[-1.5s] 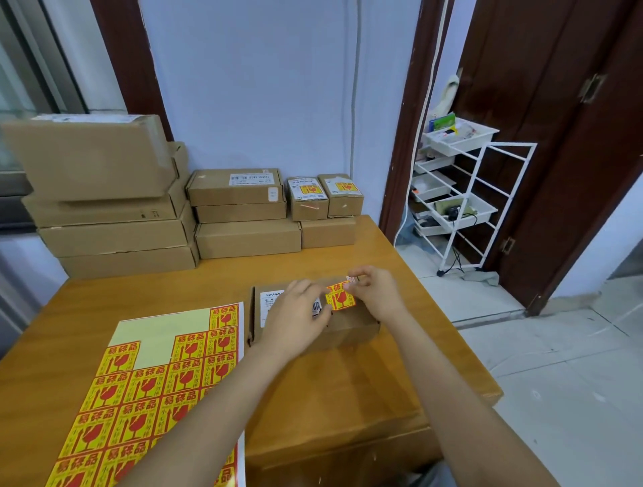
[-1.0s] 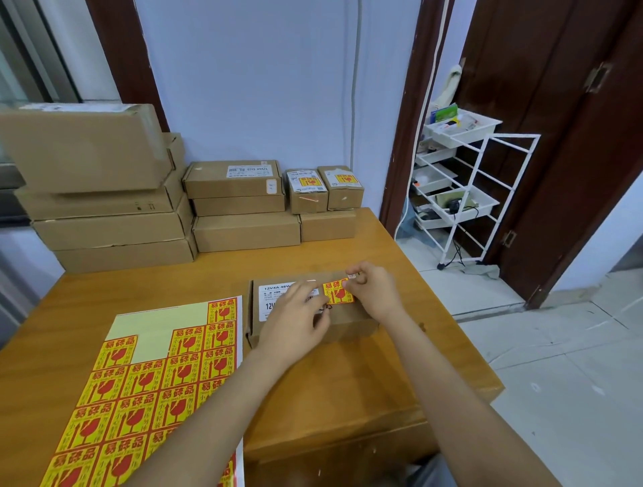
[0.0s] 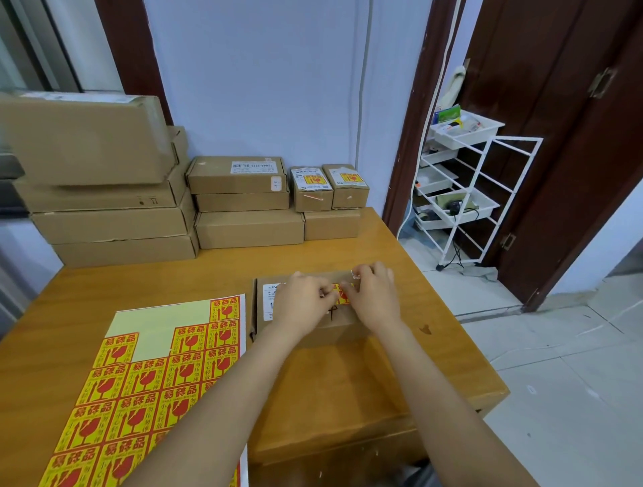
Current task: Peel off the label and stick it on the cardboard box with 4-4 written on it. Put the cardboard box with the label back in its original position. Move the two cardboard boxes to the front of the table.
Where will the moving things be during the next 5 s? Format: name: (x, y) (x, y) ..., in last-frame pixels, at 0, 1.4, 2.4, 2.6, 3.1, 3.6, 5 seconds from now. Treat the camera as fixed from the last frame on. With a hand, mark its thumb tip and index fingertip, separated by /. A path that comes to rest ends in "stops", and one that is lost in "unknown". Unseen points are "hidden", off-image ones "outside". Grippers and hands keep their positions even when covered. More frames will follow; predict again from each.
cardboard box marked 4-4: (332, 317) (329, 313) (347, 293) (347, 291) (344, 282) stops
flat cardboard box with unmarked white label: (237, 174) (237, 174) (237, 174) (237, 174) (237, 174) (234, 170) (278, 142)
yellow and red fragile sticker: (340, 293) (343, 293) (374, 281) (372, 280) hidden hidden (368, 278)
left hand: (335, 289)/(328, 303) (335, 291)/(331, 279) (319, 295)/(319, 280) (312, 280)/(313, 267) (244, 208)/(244, 206) (234, 201)/(233, 199) (232, 193)/(211, 187)
right hand: (343, 278)/(355, 272) (360, 285)/(357, 271) (383, 275)/(389, 272) (385, 261)/(387, 251) (308, 204)/(300, 205) (253, 190)/(262, 154) (297, 140)/(316, 155)

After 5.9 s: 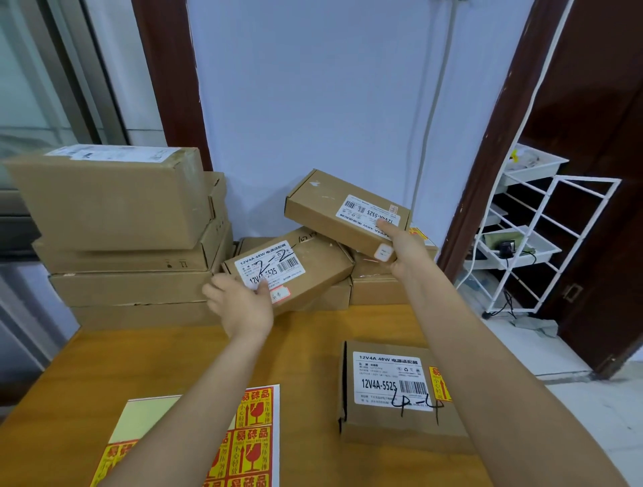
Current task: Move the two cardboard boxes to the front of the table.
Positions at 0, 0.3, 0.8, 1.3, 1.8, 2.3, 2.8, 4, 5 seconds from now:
cardboard box marked 2-2: (289, 270) (287, 278) (265, 322) (318, 392) outside outside (391, 411) outside outside
flat cardboard box with unmarked white label: (348, 214) (352, 217) (390, 253) (490, 322) (508, 394) (461, 355) (453, 320) (449, 361) (404, 369)
left hand: (263, 280)/(230, 281) (265, 281)/(251, 297) (229, 322)/(214, 326) (261, 384)/(262, 384) (353, 462)/(345, 462) (372, 464)/(357, 468) (347, 388)/(337, 399) (339, 480)/(323, 462) (316, 454)/(285, 418)
right hand: (371, 220)/(385, 230) (376, 226)/(386, 232) (424, 269)/(425, 272) (539, 347)/(534, 346) (562, 433)/(557, 430) (509, 386)/(504, 384) (497, 354)/(488, 344) (499, 389)/(494, 383) (488, 381)/(483, 380)

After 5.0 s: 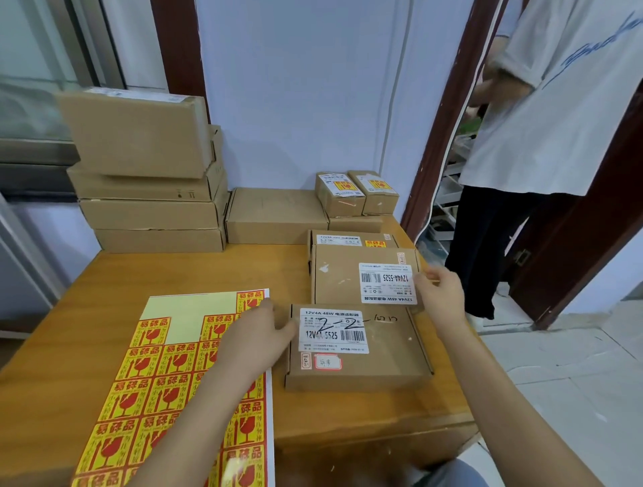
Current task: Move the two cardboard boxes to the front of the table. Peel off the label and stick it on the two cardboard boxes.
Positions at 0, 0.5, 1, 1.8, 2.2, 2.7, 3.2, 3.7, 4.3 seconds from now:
yellow and red fragile sticker: (218, 327) (218, 327) (218, 327) (218, 327) (214, 337) (218, 335) (217, 332) (209, 319) (264, 318)
left hand: (298, 310)/(275, 296) (229, 308)/(219, 302) (222, 348)/(195, 318) (210, 358)/(190, 315) (212, 358)/(191, 314) (210, 346)/(193, 310) (212, 344)/(193, 310) (196, 345)/(189, 314) (255, 309)/(253, 293)
right hand: (420, 272)/(417, 272) (292, 352)/(287, 347) (316, 356)/(308, 350) (218, 333)/(212, 313) (216, 330)/(208, 324) (215, 324)/(213, 326) (212, 318)/(210, 320) (213, 309)/(210, 308) (261, 307)/(251, 299)

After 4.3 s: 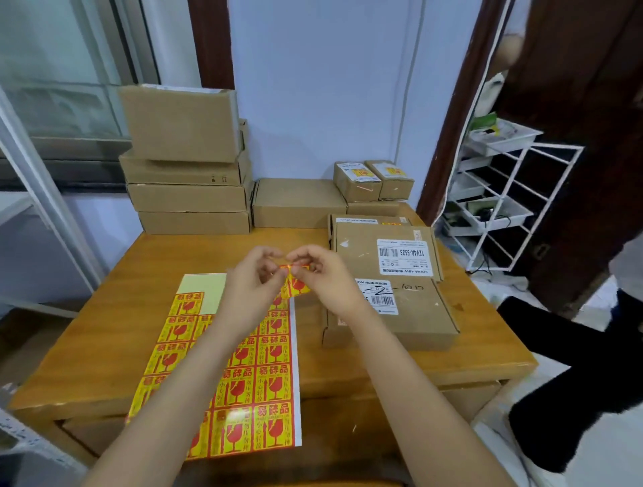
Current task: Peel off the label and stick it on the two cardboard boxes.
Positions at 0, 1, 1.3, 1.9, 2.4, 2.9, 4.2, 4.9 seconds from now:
yellow and red fragile sticker: (293, 281) (408, 293) (410, 294) (409, 298) stops
left hand: (288, 268)/(286, 253) (400, 278)/(403, 276) (402, 278)/(404, 284) (401, 284)/(404, 288) (398, 287)/(401, 289) (401, 290)/(401, 290) (410, 292)/(407, 289) (410, 304)/(412, 286)
right hand: (292, 268)/(284, 260) (422, 285)/(424, 276) (425, 283)/(421, 278) (422, 288)/(420, 285) (422, 292)/(419, 287) (420, 295)/(418, 288) (429, 293)/(413, 291) (418, 307)/(416, 294)

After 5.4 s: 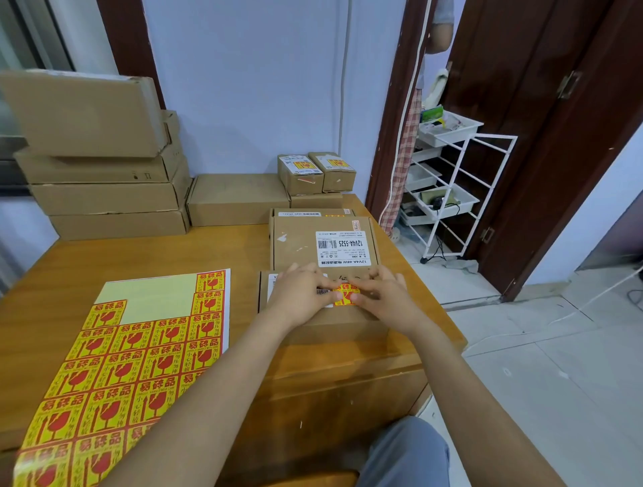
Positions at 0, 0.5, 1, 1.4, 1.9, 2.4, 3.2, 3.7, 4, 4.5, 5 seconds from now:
cardboard box marked 2-2: (327, 308) (327, 308) (327, 308) (327, 308) (327, 308) (327, 308) (327, 308) (327, 308) (268, 250) (312, 243) (301, 254)
flat cardboard box with unmarked white label: (323, 243) (323, 243) (323, 243) (328, 240) (347, 222) (362, 257) (342, 295) (333, 300) (330, 275) (328, 287) (325, 313)
yellow and red fragile sticker: (346, 294) (347, 295) (348, 293) (348, 293) (348, 293) hidden hidden hidden hidden (337, 247) (337, 253)
left hand: (344, 288)/(344, 275) (330, 291)/(335, 277) (285, 261)/(271, 263) (295, 270)/(286, 258) (301, 253)/(296, 232) (281, 229)/(282, 228) (285, 272)/(277, 278) (276, 286)/(273, 291) (279, 269)/(276, 265) (277, 287)/(268, 273) (276, 301)/(260, 320)
right hand: (351, 290)/(346, 272) (365, 295)/(351, 281) (375, 269)/(376, 271) (371, 262)/(367, 252) (398, 236)/(404, 222) (412, 219)/(407, 221) (395, 257)/(396, 264) (388, 279)/(379, 292) (379, 260)/(369, 267) (378, 267)/(369, 269) (371, 288)/(367, 282)

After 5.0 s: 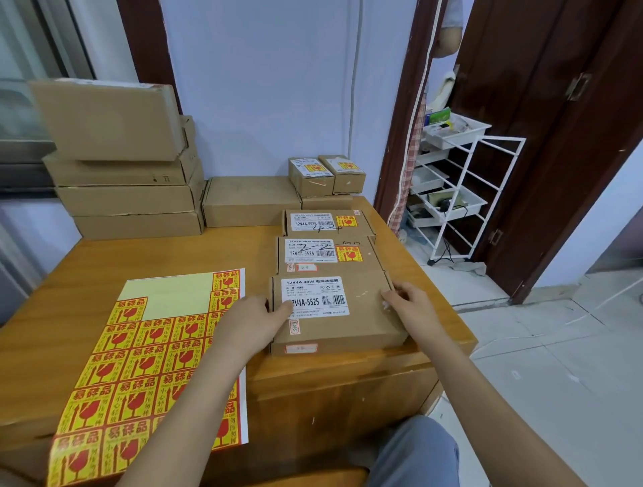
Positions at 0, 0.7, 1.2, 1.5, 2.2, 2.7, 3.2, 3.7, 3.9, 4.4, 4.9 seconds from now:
yellow and red fragile sticker: (127, 311) (127, 311) (127, 311) (127, 311) (122, 306) (129, 303) (127, 287) (229, 261) (310, 267) (363, 292) (364, 294)
left hand: (291, 299)/(275, 318) (214, 278)/(212, 281) (104, 296)/(110, 286) (113, 307)/(122, 294) (125, 311)/(124, 294) (126, 323)/(122, 286) (99, 284)/(90, 266) (214, 261)/(212, 241) (294, 269)/(295, 250) (349, 293)/(348, 273) (355, 293)/(355, 275)
right hand: (382, 287)/(378, 282) (321, 289)/(315, 287) (182, 302)/(190, 281) (156, 299)/(167, 284) (140, 299)/(138, 299) (145, 284)/(141, 290) (148, 272)/(143, 275) (246, 244)/(243, 247) (320, 249)/(317, 255) (371, 278)/(371, 283) (370, 280)/(370, 286)

